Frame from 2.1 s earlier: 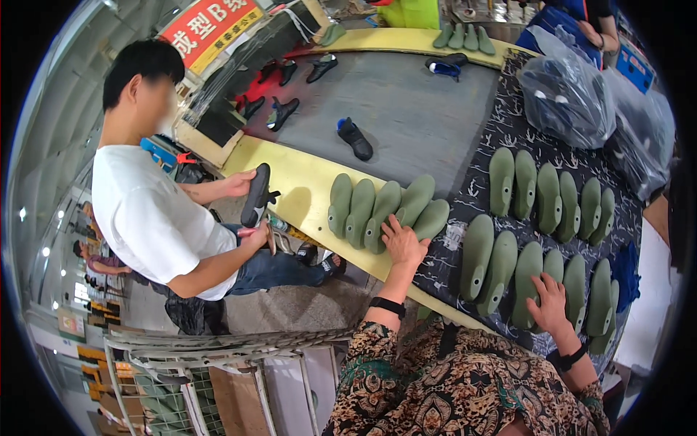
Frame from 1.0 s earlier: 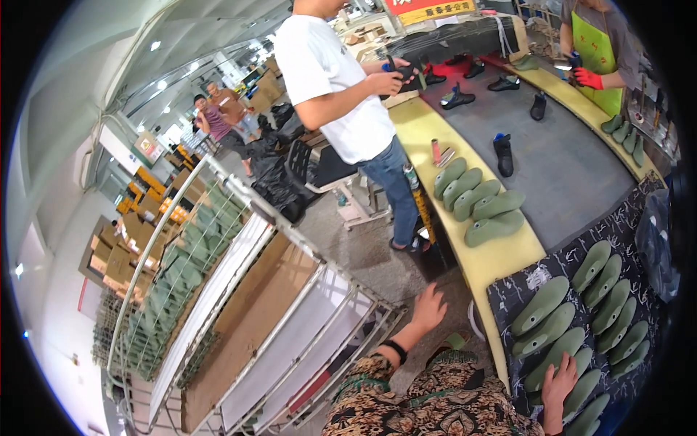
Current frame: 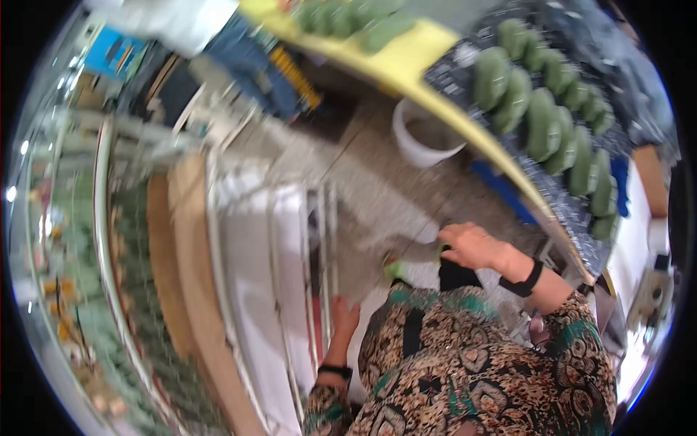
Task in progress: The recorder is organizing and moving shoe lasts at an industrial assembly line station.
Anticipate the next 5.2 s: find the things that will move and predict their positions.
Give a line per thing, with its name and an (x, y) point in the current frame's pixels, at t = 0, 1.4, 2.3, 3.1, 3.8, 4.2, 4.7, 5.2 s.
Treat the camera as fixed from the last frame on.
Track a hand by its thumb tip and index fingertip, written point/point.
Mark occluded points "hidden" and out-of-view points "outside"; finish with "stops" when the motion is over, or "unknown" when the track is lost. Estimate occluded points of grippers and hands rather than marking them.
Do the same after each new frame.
green shoe last: hidden (279, 370) (291, 358) (492, 284) (593, 176) (578, 163) stops
blue cloth: (621, 185) (621, 185) (621, 185) (621, 185) (621, 185) (621, 185) (618, 180) (645, 151)
left hand: (358, 302)/(349, 295) (297, 374)/(294, 379) (309, 356)/(302, 354) (483, 296)/(497, 275) (515, 141)/(518, 118) (545, 130)/(550, 109) (611, 165)/(616, 148) (641, 156)/(643, 156)
right hand: (449, 253)/(445, 235) (453, 319)/(450, 301) (431, 309)/(438, 299) (535, 280)/(515, 271) (606, 191)/(611, 187) (604, 166)/(611, 161) (610, 184)/(620, 177) (639, 161)/(650, 147)

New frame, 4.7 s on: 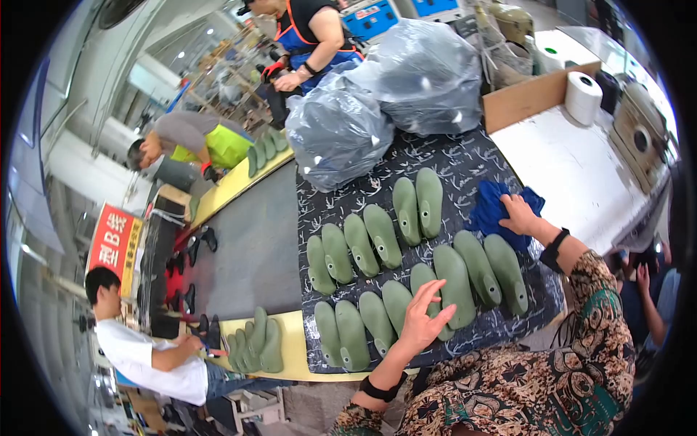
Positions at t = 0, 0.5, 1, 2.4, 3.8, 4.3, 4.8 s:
blue cloth: (503, 210) (465, 234) (488, 204) (462, 218) hidden hidden hidden
left hand: (450, 306)/(442, 281) (472, 232)/(479, 211) (519, 260)/(518, 234) (358, 334)/(349, 331) outside outside outside
right hand: (503, 224)/(504, 201) (472, 251)/(466, 212) (493, 186)/(487, 178) (452, 303)/(442, 287) (422, 382)/(410, 376) outside outside

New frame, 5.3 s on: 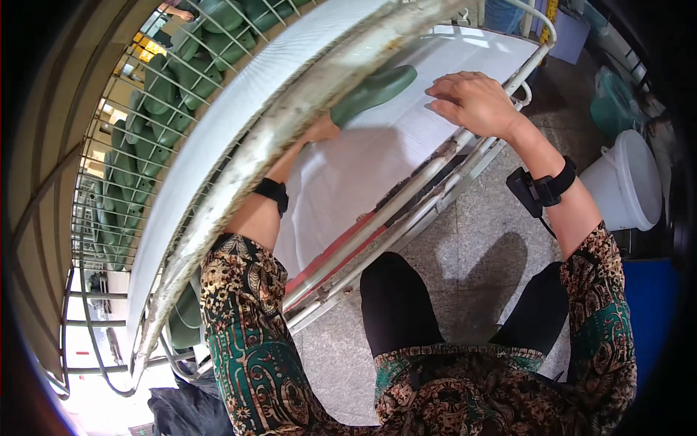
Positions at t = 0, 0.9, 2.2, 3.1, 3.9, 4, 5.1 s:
green shoe last: (365, 96) (238, 297) (307, 230) (280, 209) (331, 200) (334, 204) (340, 188)
green shoe last: hidden hidden hidden (298, 320) (381, 172) (378, 172) (369, 144)
green shoe last: hidden hidden hidden (192, 304) (192, 304) (192, 304) (225, 276)
left hand: (333, 133)/(345, 71) (227, 288)/(211, 262) (188, 296)/(178, 284) (296, 374)/(300, 329) (326, 205)/(293, 164) (334, 202)/(298, 161) (239, 292)/(205, 269)
right hand: (438, 102)/(439, 94) (441, 103)/(438, 91) (307, 242)/(291, 202) (353, 357)/(319, 276) (360, 142)/(342, 139) (360, 136)/(344, 146) (287, 293)/(252, 265)

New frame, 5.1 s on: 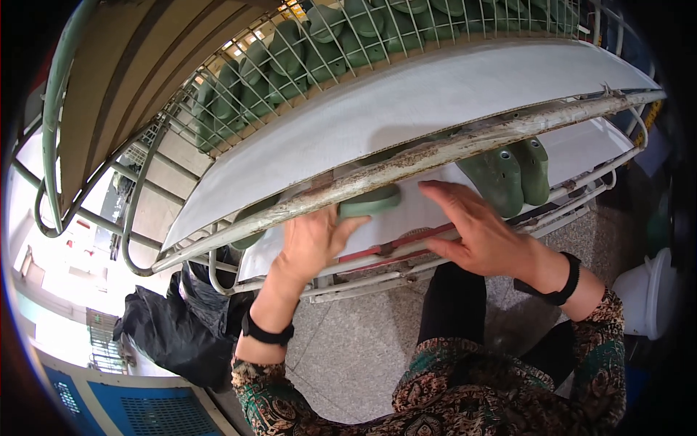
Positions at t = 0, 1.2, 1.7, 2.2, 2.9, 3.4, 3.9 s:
green shoe last: (365, 201) (469, 300) (530, 298) (605, 281) (626, 320) (656, 234) (668, 196)
green shoe last: (251, 223) (256, 216) (498, 275) (560, 272) (648, 274) (657, 200) (649, 169)
left hand: (360, 224)/(339, 186) (255, 218)/(248, 222) (455, 319)/(449, 278) (530, 257)/(532, 219) (645, 246)/(629, 223) (646, 177)/(636, 171) (625, 143)/(625, 143)
right hand: (434, 236)/(426, 195) (495, 315)/(452, 325) (536, 298)/(516, 303) (604, 289)/(582, 283) (624, 321)/(608, 319) (655, 236)/(641, 229) (665, 205)/(660, 196)

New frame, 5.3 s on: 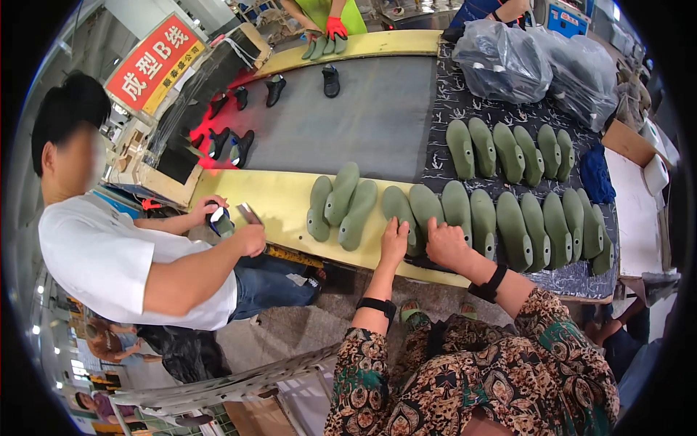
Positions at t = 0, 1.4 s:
left hand: (405, 222)/(394, 219) (342, 223)/(326, 224)
right hand: (432, 246)/(435, 223) (431, 230)/(425, 213)

